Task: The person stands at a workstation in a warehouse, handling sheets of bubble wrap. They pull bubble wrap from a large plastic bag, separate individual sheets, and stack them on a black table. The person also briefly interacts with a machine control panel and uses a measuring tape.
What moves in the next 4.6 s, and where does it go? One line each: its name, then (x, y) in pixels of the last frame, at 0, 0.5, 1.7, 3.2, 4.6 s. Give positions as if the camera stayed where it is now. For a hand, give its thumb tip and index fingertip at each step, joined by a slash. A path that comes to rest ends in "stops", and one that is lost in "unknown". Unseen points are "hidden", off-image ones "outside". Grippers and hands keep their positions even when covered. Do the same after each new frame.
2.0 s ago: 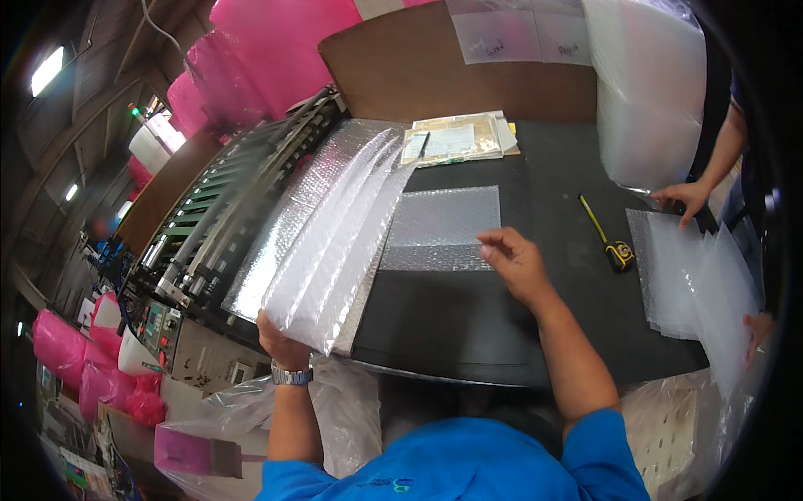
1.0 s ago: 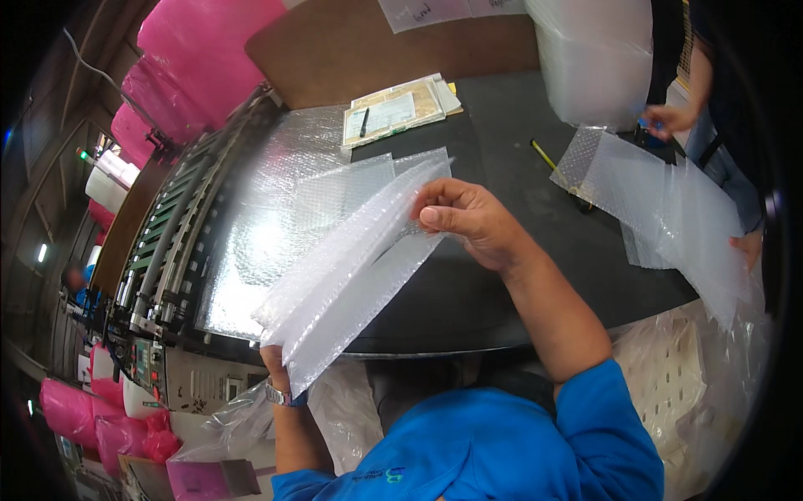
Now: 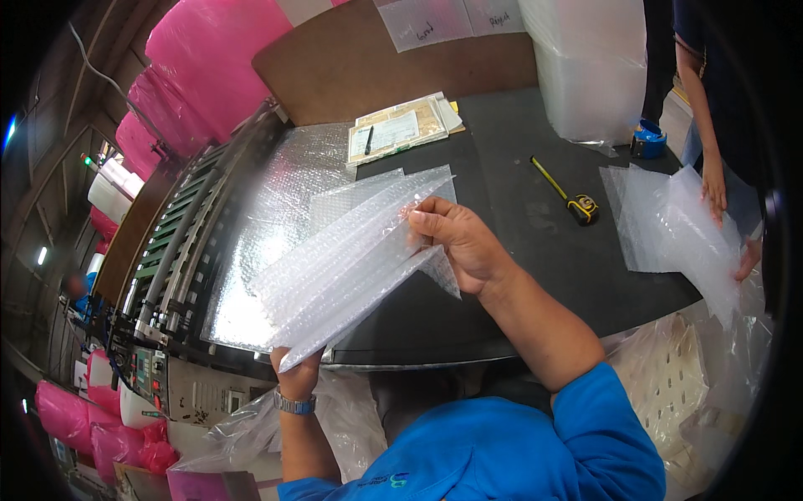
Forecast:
bunch of bubble wrap sheets: (351, 263) (351, 267) (397, 255) (430, 277) hidden
left hand: (320, 338)/(316, 339) (324, 345)/(305, 327) (369, 311)/(325, 297) (325, 320)/(317, 304) (390, 426)/(385, 421)
right hand: (416, 221)/(405, 215) (415, 220)/(409, 219) (453, 253)/(454, 238) (505, 273)/(501, 256) (612, 324)/(593, 295)

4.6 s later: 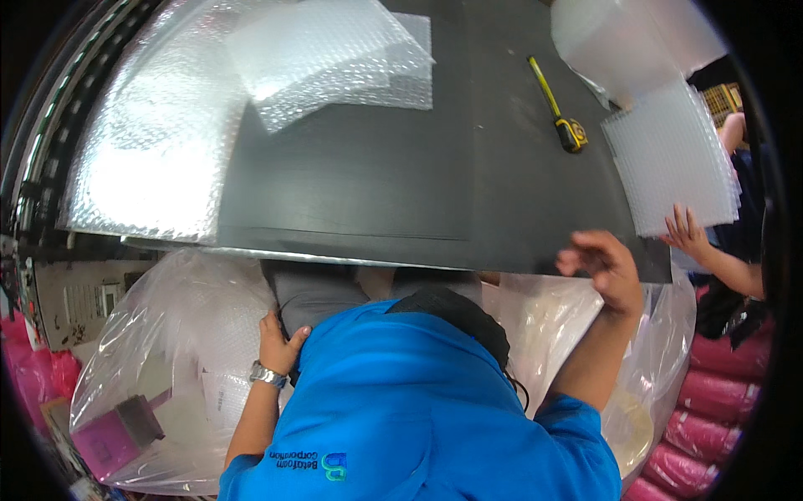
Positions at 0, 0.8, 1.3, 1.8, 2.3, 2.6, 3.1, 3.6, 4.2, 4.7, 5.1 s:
bunch of bubble wrap sheets: (336, 60) (336, 60) (315, 61) (320, 64) (339, 54) (352, 69) (350, 73) (348, 73) (390, 3) (392, 30) (405, 61)
large clear plastic bag: (182, 369) (191, 358) (173, 312) (195, 361) stops
left hand: (283, 320)/(276, 313) (343, 318)/(342, 280) (225, 147)/(223, 153) (236, 60)/(210, 42) (345, 145)/(325, 104) (268, 139)/(242, 111) (280, 96)/(264, 75) (273, 67)/(244, 44) (229, 53)/(172, 46) (229, 88)/(235, 32) (289, 95)/(259, 46)
right hand: (598, 277)/(577, 233) (457, 51)/(465, 42) (431, 27)/(438, 35) (428, 35)/(418, 45) (405, 55)/(409, 43) (416, 63)/(418, 54) (430, 50)/(429, 55) (454, 45)/(426, 53) (463, 49)/(481, 12) (481, 102)/(489, 52) (492, 126)/(502, 70)

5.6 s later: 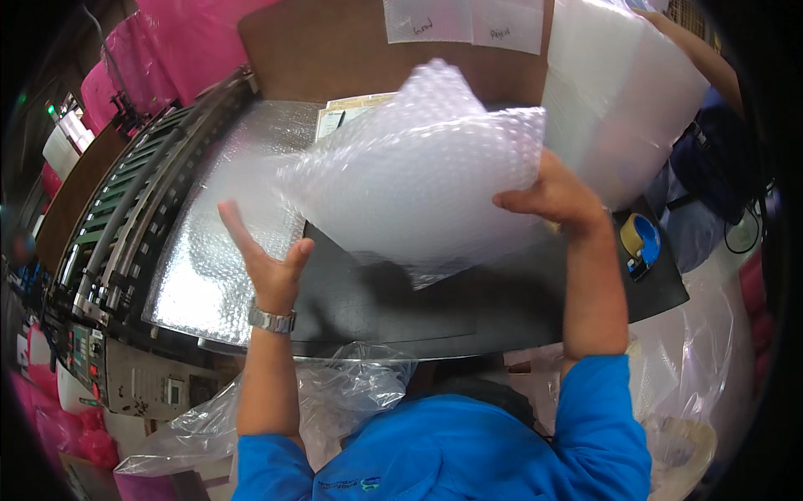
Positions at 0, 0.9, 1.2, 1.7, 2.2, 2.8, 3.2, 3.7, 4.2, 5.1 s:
bunch of bubble wrap sheets: (420, 182) (400, 213) (388, 208) (298, 184) (162, 230) (165, 231) (172, 221) (322, 224) (329, 211) (327, 228)
left hand: (320, 241)/(242, 199) (362, 261)/(342, 228) (355, 264)/(331, 229) (294, 251)/(262, 238) (181, 314)/(147, 312) (187, 308)/(154, 311) (196, 306)/(164, 299) (272, 271)/(307, 254) (277, 265)/(315, 245) (319, 301)/(282, 285)
right hand: (502, 205)/(484, 148) (477, 230)/(457, 190) (463, 221)/(450, 182) (459, 220)/(447, 187) (419, 259)/(418, 229) (421, 258)/(418, 233) (419, 259)/(418, 235) (445, 240)/(384, 200) (441, 219)/(374, 196) (441, 146)/(433, 131)

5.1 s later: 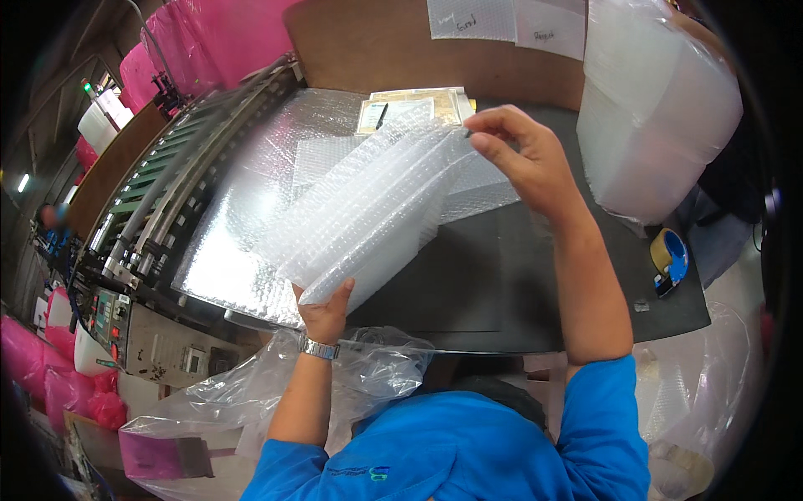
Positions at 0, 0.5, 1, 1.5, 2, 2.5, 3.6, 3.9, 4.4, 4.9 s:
bunch of bubble wrap sheets: (364, 213) (361, 222) (390, 201) (401, 194) (427, 240) (511, 245) hidden hidden hidden hidden
single bubble wrap sheet: hidden (377, 218) (238, 196) (177, 442) hidden hidden hidden hidden hidden hidden
left hand: (350, 284)/(315, 265) (354, 286)/(321, 267) (378, 250)/(345, 234) (386, 248)/(358, 234) (363, 289)/(350, 254) (452, 317)/(439, 268) (467, 263)/(472, 252) (474, 270)/(477, 265) (476, 269)/(476, 264) (485, 277)/(483, 272)
right hand: (478, 141)/(472, 127) (428, 160)/(424, 147) (334, 33)/(331, 26) (232, 416)/(206, 408) (545, 253)/(549, 198) (575, 314)/(588, 258) (596, 323)/(604, 310) (572, 312)/(577, 307) (569, 305)/(573, 299) (584, 317)/(588, 309)

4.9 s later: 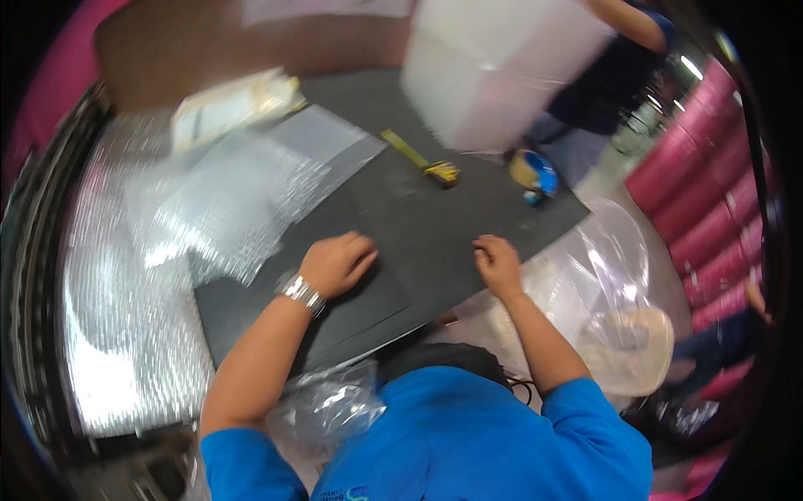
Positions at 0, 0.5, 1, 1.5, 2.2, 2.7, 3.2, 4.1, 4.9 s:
bunch of bubble wrap sheets: (245, 194) (248, 190) (224, 204) (225, 214) (247, 205) (280, 233) (302, 248) (324, 215) (357, 163)
left hand: (371, 256)/(366, 252) (330, 219)/(325, 219) (303, 210)/(296, 200) (271, 198)/(266, 173) (216, 204)/(173, 192) (216, 236)/(214, 235) (246, 246)/(230, 235) (282, 208)/(250, 205) (306, 222)/(296, 198)
right hand: (478, 253)/(478, 245) (348, 139)/(363, 118) (304, 139)/(320, 134) (292, 193)/(313, 165) (290, 174)/(313, 161) (309, 184)/(324, 148) (341, 196)/(338, 160) (365, 228)/(379, 183) (410, 249)/(430, 202)

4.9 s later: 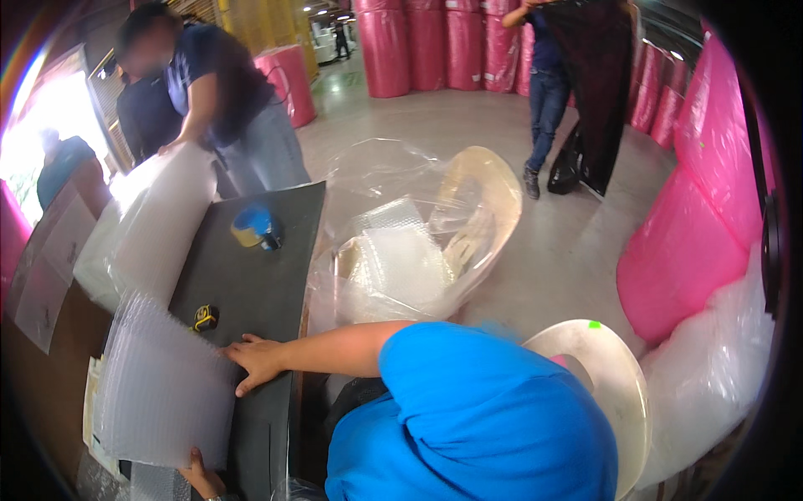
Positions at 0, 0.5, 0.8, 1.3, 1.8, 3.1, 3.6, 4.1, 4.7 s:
bunch of bubble wrap sheets: (166, 386) (163, 390) (155, 392) (161, 401) (160, 395) (132, 414) hidden hidden outside
left hand: (192, 447)/(178, 436) (188, 451)/(183, 442) (184, 457)/(182, 446) (176, 458)/(177, 454) (179, 463)/(173, 459) (170, 468)/(153, 474) unknown
right hand: (243, 391)/(220, 347) (238, 393)/(214, 335) (210, 387)/(182, 345) (211, 401)/(186, 376) (214, 407)/(195, 381) (189, 395)/(177, 379) (197, 406)/(179, 390) (201, 414)/(180, 400) (130, 484)/(123, 482)

